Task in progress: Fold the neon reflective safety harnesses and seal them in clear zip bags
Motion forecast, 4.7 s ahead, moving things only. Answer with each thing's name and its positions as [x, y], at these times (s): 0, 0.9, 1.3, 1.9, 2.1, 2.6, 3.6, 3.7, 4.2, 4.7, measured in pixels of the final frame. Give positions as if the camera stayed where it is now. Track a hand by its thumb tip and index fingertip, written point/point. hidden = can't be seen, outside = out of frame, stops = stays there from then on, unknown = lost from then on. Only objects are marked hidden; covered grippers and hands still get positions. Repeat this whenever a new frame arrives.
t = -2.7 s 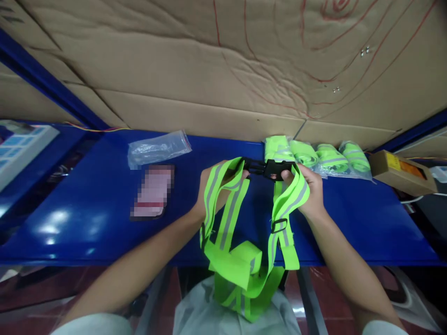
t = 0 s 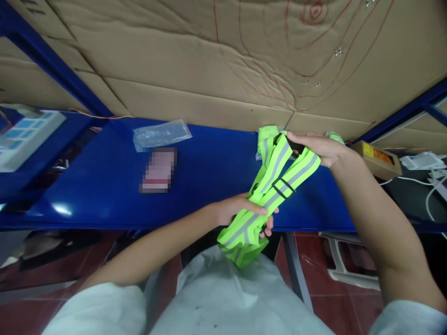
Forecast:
neon reflective safety harness: [267, 197] [233, 184] [226, 189] [231, 191] [229, 191] [235, 194] [241, 196] [240, 198] [243, 202] [244, 204]
left hand: [268, 215]/[277, 214] [242, 194]/[239, 187] [241, 167]/[235, 146] [229, 154]/[230, 146] [226, 153]/[224, 145] [248, 173]/[254, 159] [260, 195]/[262, 173] stops

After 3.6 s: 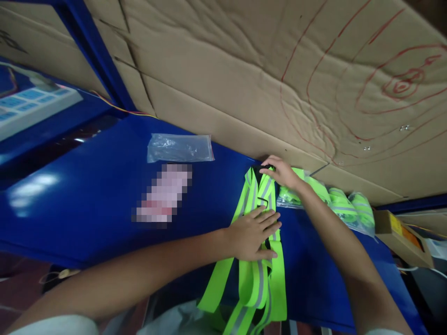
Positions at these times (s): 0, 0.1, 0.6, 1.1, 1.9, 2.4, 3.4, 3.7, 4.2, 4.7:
neon reflective safety harness: [253, 251] [251, 252] [253, 257] [254, 261] [248, 257] [234, 254] [234, 258] [233, 257] [235, 258] [247, 255]
left hand: [278, 260]/[283, 226] [277, 258]/[281, 224] [280, 267]/[284, 232] [278, 260]/[281, 227] [278, 254]/[279, 226] [270, 225]/[269, 209] [271, 215]/[257, 190] [270, 216]/[255, 192] [266, 221]/[252, 194] [275, 236]/[276, 213]
right hand: [259, 172]/[260, 170] [260, 175]/[260, 172] [262, 174]/[264, 173] [264, 189]/[260, 186] [259, 187]/[261, 178] [256, 182]/[257, 172] [255, 190]/[249, 185] [253, 184]/[252, 176] [251, 186]/[255, 178] [252, 179]/[255, 170]

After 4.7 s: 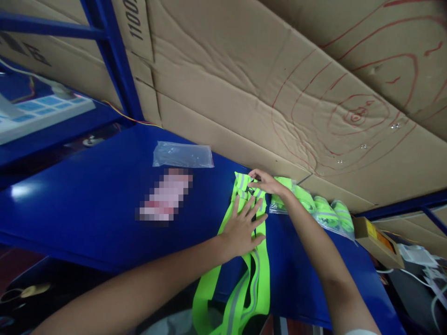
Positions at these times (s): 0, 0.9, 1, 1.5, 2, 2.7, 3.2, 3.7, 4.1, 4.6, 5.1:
neon reflective safety harness: [241, 256] [243, 251] [244, 252] [244, 252] [248, 255] [251, 262] [249, 247] [253, 246] [256, 239] [258, 227] [259, 216]
left hand: [267, 236]/[268, 216] [257, 219]/[260, 211] [256, 220]/[259, 212] [259, 227]/[262, 219] [269, 256]/[276, 239] [268, 254]/[275, 239] [269, 261]/[274, 238] unknown
right hand: [247, 185]/[249, 178] [248, 197]/[243, 192] [249, 198]/[245, 194] [248, 196]/[247, 190] [245, 198]/[244, 194] [245, 216]/[239, 196] [243, 204]/[238, 199] [252, 227]/[247, 220] [250, 218]/[243, 200] [258, 216]/[247, 205] [254, 214]/[248, 195]

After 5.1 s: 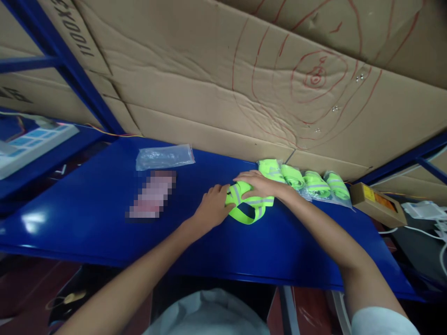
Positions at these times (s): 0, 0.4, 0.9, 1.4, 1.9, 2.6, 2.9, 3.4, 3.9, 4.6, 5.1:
neon reflective safety harness: [247, 200] [248, 199] [247, 199] [255, 203] [251, 209] [247, 209] [249, 210] [265, 194] [262, 208] [257, 206] [258, 203]
clear zip bag: [165, 157] [165, 157] [165, 157] [165, 157] [165, 157] [165, 157] [165, 157] [195, 155] [228, 194] stops
left hand: [231, 202]/[229, 187] [233, 197]/[240, 192] [241, 207]/[237, 188] [241, 213]/[253, 206] [240, 214]/[251, 192] [249, 221]/[248, 191] [244, 212]/[242, 175] [206, 172]/[209, 140] [244, 217]/[258, 187] [253, 222]/[253, 185] [251, 220]/[257, 188]
right hand: [242, 199]/[232, 182] [248, 197]/[240, 181] [257, 200]/[246, 180] [258, 210]/[248, 195] [244, 222]/[242, 201] [241, 212]/[243, 202] [242, 210]/[246, 207] [262, 186]/[260, 189] [254, 199]/[261, 204] [257, 199]/[258, 194] [260, 203]/[257, 191]

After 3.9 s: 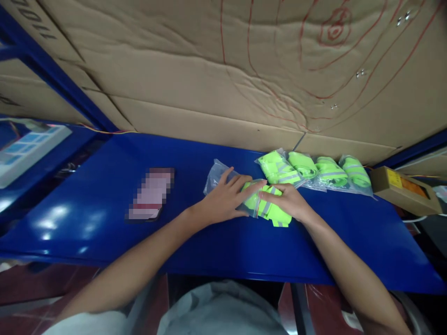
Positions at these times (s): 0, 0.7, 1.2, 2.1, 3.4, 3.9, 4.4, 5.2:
neon reflective safety harness: [267, 203] [261, 201] [263, 198] [256, 190] [247, 193] [243, 199] [243, 204] [231, 212]
clear zip bag: [230, 189] [220, 191] [220, 189] [211, 188] [206, 193] [211, 195] [221, 204] [217, 211]
left hand: [248, 213]/[262, 181] [258, 218]/[257, 179] [256, 217]/[261, 182] [251, 207]/[256, 176] [248, 200]/[254, 180] [252, 211]/[255, 184] [249, 218]/[256, 188] [254, 214]/[248, 202]
right hand: [258, 194]/[267, 198] [261, 195]/[262, 188] [266, 198]/[261, 185] [258, 191]/[261, 172] [255, 199]/[250, 185] [255, 204]/[251, 194] [257, 198]/[260, 189] [252, 207]/[242, 206]

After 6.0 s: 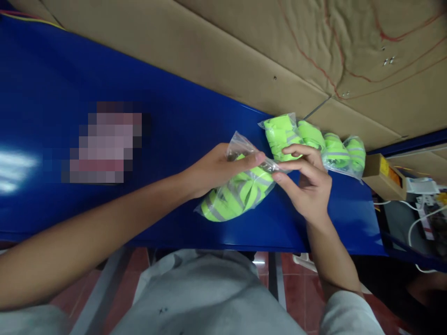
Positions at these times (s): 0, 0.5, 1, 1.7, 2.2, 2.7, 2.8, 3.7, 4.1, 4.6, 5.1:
neon reflective safety harness: [236, 191] [238, 191] [235, 188] [236, 193] [235, 194] [237, 198] [236, 198] [240, 200] [241, 199] [246, 199] [246, 201]
clear zip bag: [237, 184] [239, 184] [238, 180] [237, 186] [237, 187] [238, 191] [238, 191] [241, 194] [242, 194] [247, 194] [247, 196]
left hand: [271, 156]/[268, 164] [267, 170]/[261, 165] [265, 155]/[258, 159] [265, 161]/[259, 165] [266, 162]/[259, 165] [268, 168]/[261, 172] [267, 168]/[262, 172] [267, 166]/[265, 171] [266, 166]/[263, 165] [265, 160]/[259, 165] [264, 161]/[263, 167]
right hand: [268, 177]/[269, 169] [270, 172]/[275, 172] [281, 175]/[286, 183] [275, 174]/[276, 177] [269, 176]/[271, 177] [266, 178]/[270, 181] [267, 179]/[267, 178] [267, 175]/[269, 179] [269, 174]/[269, 176] [271, 175]/[271, 177] [267, 175]/[268, 176]

